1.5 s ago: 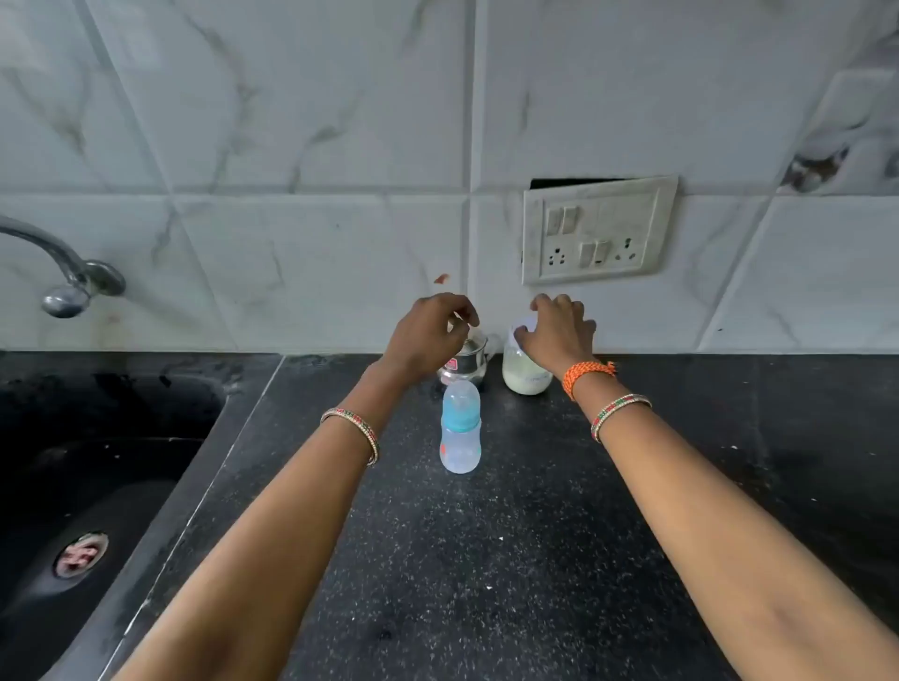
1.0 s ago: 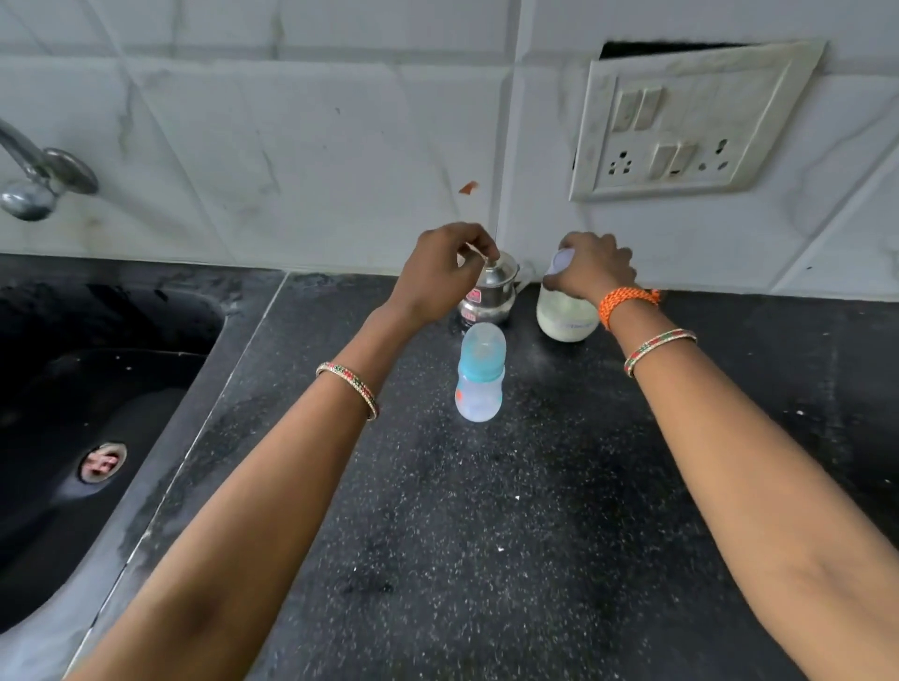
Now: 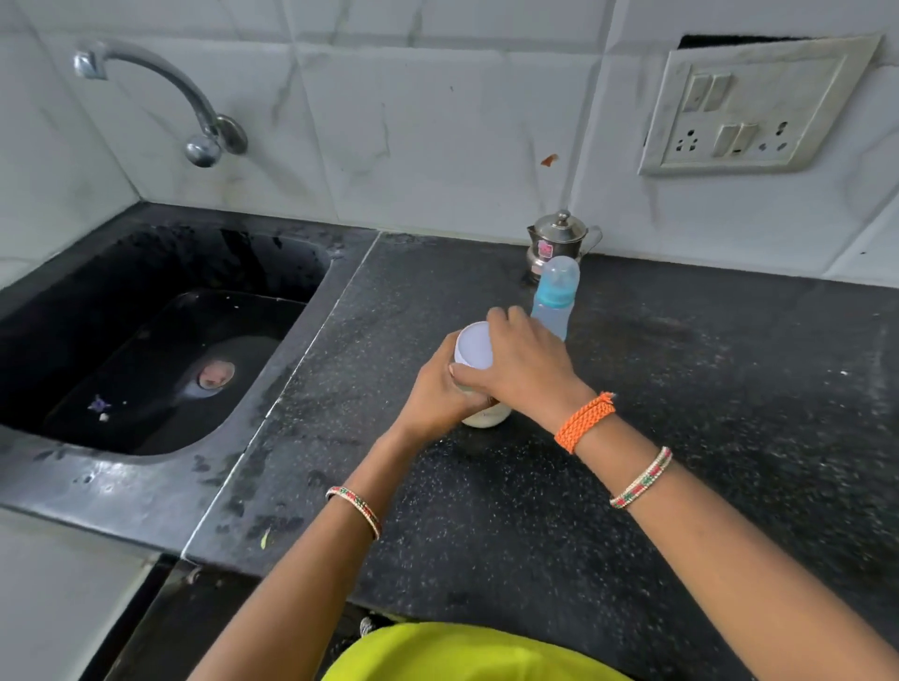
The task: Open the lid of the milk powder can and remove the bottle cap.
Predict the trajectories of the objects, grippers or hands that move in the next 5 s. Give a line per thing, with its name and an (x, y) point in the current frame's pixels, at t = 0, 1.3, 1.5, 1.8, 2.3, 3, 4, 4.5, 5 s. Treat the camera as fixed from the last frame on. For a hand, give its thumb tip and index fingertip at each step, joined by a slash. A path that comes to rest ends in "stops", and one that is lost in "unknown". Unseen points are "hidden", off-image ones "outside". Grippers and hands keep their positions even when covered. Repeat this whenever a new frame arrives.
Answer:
clear milk powder jar: (485, 400) (488, 403) (491, 404) (491, 407) (493, 404) (504, 403) (506, 402) stops
lavender jar lid: (482, 345) (480, 352) (483, 352) (483, 352) (488, 350) (500, 363) hidden hidden (505, 343)
left hand: (506, 396)/(486, 334) (504, 402)/(478, 343) (500, 401)/(478, 338) (497, 402)/(481, 340) (535, 401)/(468, 337) (517, 405)/(506, 342) (526, 404)/(496, 350) (526, 406)/(494, 348) (526, 404)/(495, 342)
right hand: (449, 365)/(489, 326) (450, 362)/(457, 339) (455, 366)/(455, 344) (454, 367)/(454, 336) (453, 361)/(498, 333) (484, 395)/(489, 350) unknown

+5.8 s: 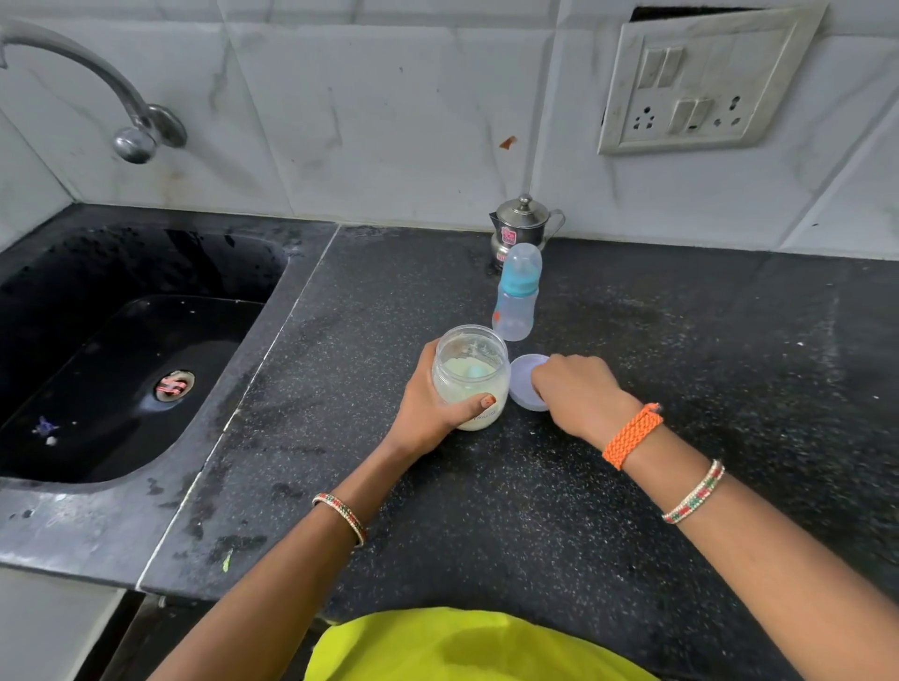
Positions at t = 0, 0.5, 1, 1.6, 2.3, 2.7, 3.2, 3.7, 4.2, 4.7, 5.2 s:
clear milk powder jar: (471, 379) (469, 377) (444, 326) (437, 323) stops
translucent baby bottle: (514, 315) (514, 315) (510, 315) (463, 315) (407, 418) (400, 419) (419, 404) (409, 386) (394, 427) (426, 401) (428, 389)
clear bottle cap: (523, 263) (523, 263) (523, 264) (491, 259) (507, 305) (477, 405) stops
teal bottle ring with nipple: (518, 284) (518, 284) (518, 283) (461, 286) (420, 361) (404, 371) (434, 375) (430, 345) (416, 369) (428, 338) (432, 320)
left hand: (495, 400)/(461, 343) (489, 413)/(459, 334) (467, 357)/(426, 294) (496, 322)/(469, 288) (436, 405)/(438, 373) (430, 404)/(412, 364) (445, 408)/(422, 386) (442, 399)/(426, 371) (430, 440)/(441, 401) (443, 382)/(447, 353) (446, 371)/(449, 338)
right hand: (560, 393)/(547, 383) (532, 302)/(554, 261) (499, 299)/(525, 244) (452, 259)/(500, 268) (491, 318)/(498, 287) (466, 417)/(469, 372) (406, 355)/(466, 378) (395, 348)/(448, 353) (418, 391)/(390, 342) (420, 333)/(441, 319) (429, 334)/(448, 315)

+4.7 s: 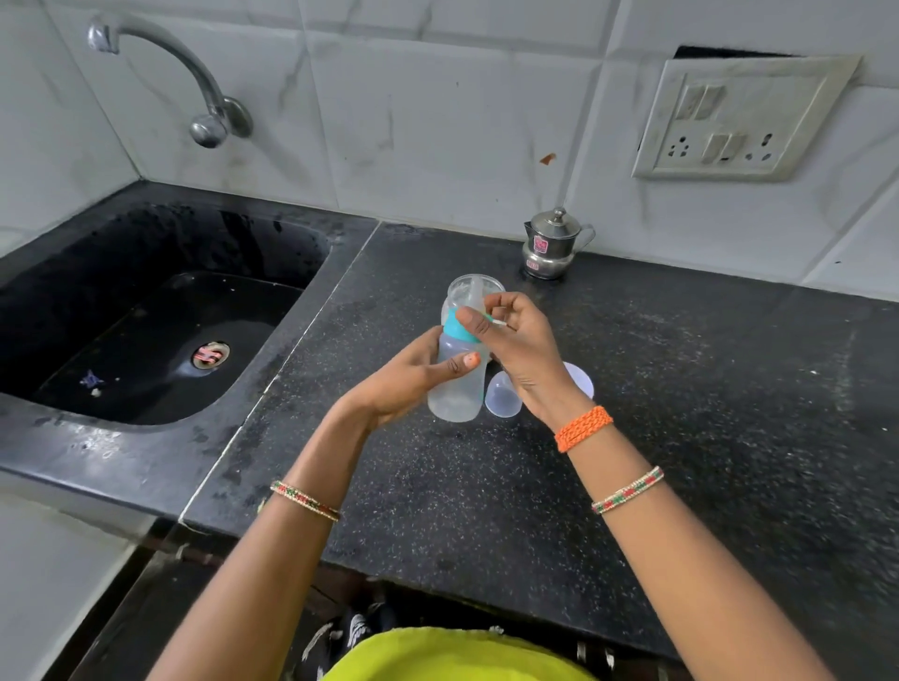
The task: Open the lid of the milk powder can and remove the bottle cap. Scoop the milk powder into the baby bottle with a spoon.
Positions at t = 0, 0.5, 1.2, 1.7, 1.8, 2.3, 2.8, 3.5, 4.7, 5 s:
translucent baby bottle: (458, 379) (461, 368) (403, 373) (405, 387) stops
teal bottle ring with nipple: (466, 322) (472, 306) (467, 368) (466, 409) stops
left hand: (477, 362)/(479, 339) (480, 352)/(483, 326) (417, 386)/(407, 348) (398, 355)/(403, 341) (387, 327)/(395, 319) (449, 310)/(458, 269) (457, 327)/(469, 282) (453, 332)/(466, 287) (461, 324)/(463, 287) (460, 325)/(462, 287)
right hand: (460, 315)/(478, 307) (468, 318)/(485, 304) (450, 379)/(459, 354) (451, 417)/(460, 377) (461, 378)/(468, 351) (473, 298)/(505, 296) (477, 310)/(490, 292) (492, 279)/(485, 280) (474, 290)/(468, 295) (490, 285)/(486, 285)

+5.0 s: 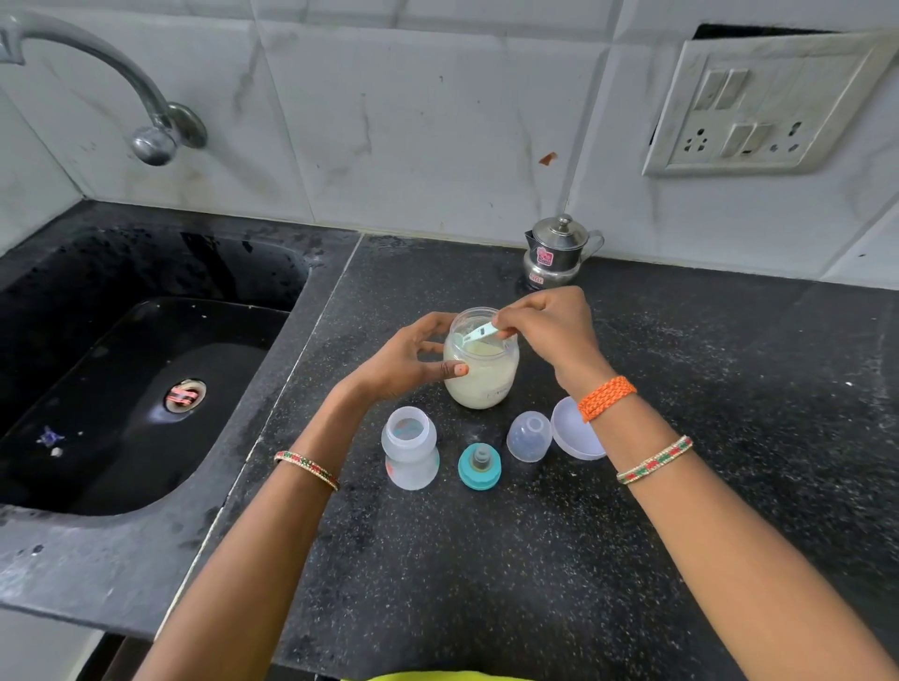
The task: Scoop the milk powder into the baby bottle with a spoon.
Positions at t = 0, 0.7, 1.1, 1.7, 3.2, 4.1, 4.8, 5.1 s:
pale green measuring scoop: (480, 333) (500, 327) (483, 346) (438, 403) (417, 425) (436, 386) (491, 326) (479, 342)
left hand: (467, 368)/(465, 320) (409, 358)/(428, 326) (385, 442)/(400, 392) (425, 480)/(407, 425) (421, 474)/(403, 428) (417, 491)/(405, 428) (388, 362)/(404, 336) (413, 348)/(427, 325)
right hand: (499, 323)/(495, 325) (541, 336)/(538, 330) (535, 357)/(533, 353) (481, 405)/(476, 400) (483, 422)/(459, 430) (492, 388)/(475, 385) (517, 317)/(519, 298) (498, 326)/(496, 329)

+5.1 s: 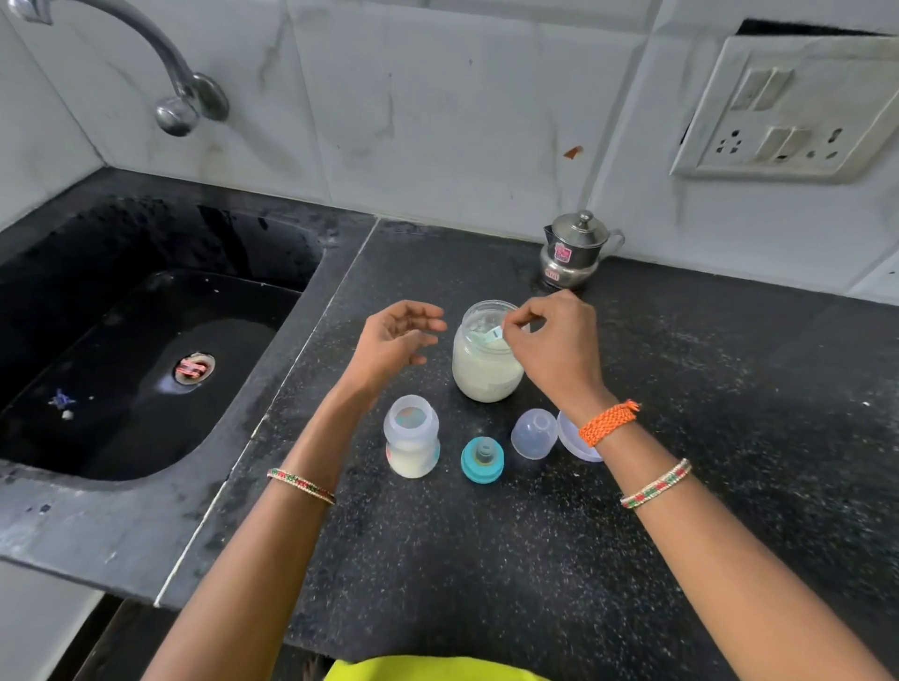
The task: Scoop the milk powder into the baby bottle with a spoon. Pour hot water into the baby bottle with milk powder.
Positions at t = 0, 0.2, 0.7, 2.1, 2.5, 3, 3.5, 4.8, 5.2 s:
translucent baby bottle: (412, 437) (412, 437) (412, 437) (412, 437) (412, 437) (412, 437) (413, 433) (443, 442) (442, 434)
small steel teapot with lid: (575, 250) (575, 250) (575, 250) (575, 250) (574, 267) (618, 324) (527, 398) (544, 374) (545, 365)
left hand: (424, 337)/(440, 315) (432, 344)/(445, 320) (417, 347)/(430, 324) (509, 247)/(528, 232) (494, 250)/(515, 234) (417, 343)/(429, 298) (436, 452)/(416, 402) (459, 472)/(454, 406) (447, 461)/(449, 403)
right hand: (512, 321)/(509, 324) (509, 322)/(502, 328) (508, 327)/(496, 335) (618, 241)/(612, 236) (619, 263)/(610, 265) (703, 268)/(683, 279) (589, 334)/(568, 349) (583, 284)/(574, 300) (583, 272)/(571, 289)

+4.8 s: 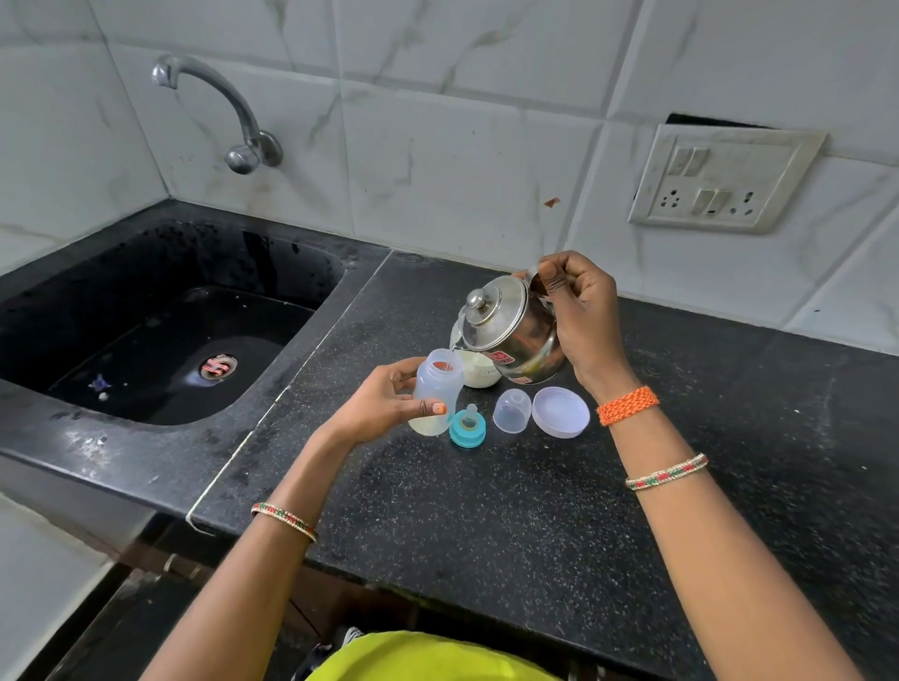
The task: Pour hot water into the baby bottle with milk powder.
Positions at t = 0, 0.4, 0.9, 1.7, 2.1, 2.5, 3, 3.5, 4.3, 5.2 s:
small steel teapot with lid: (513, 330) (514, 325) (506, 323) (500, 325) (499, 327) (495, 335) (494, 338) (492, 336) (489, 341) (489, 343)
left hand: (447, 410)/(446, 369) (438, 414)/(442, 373) (433, 416)/(436, 373) (429, 422)/(433, 377) (428, 423)/(432, 379) (411, 437)/(410, 390) (403, 430)/(407, 398) (396, 425)/(406, 399) (399, 418)/(410, 404) (392, 417)/(407, 402)
right hand: (539, 262)/(531, 270) (539, 254)/(531, 264) (528, 252)/(520, 261) (520, 255)/(513, 262) (521, 255)/(514, 265) (511, 265)/(503, 275) (503, 274)/(498, 283) (500, 271)/(493, 280) (496, 277)/(490, 286) (492, 284)/(488, 292)

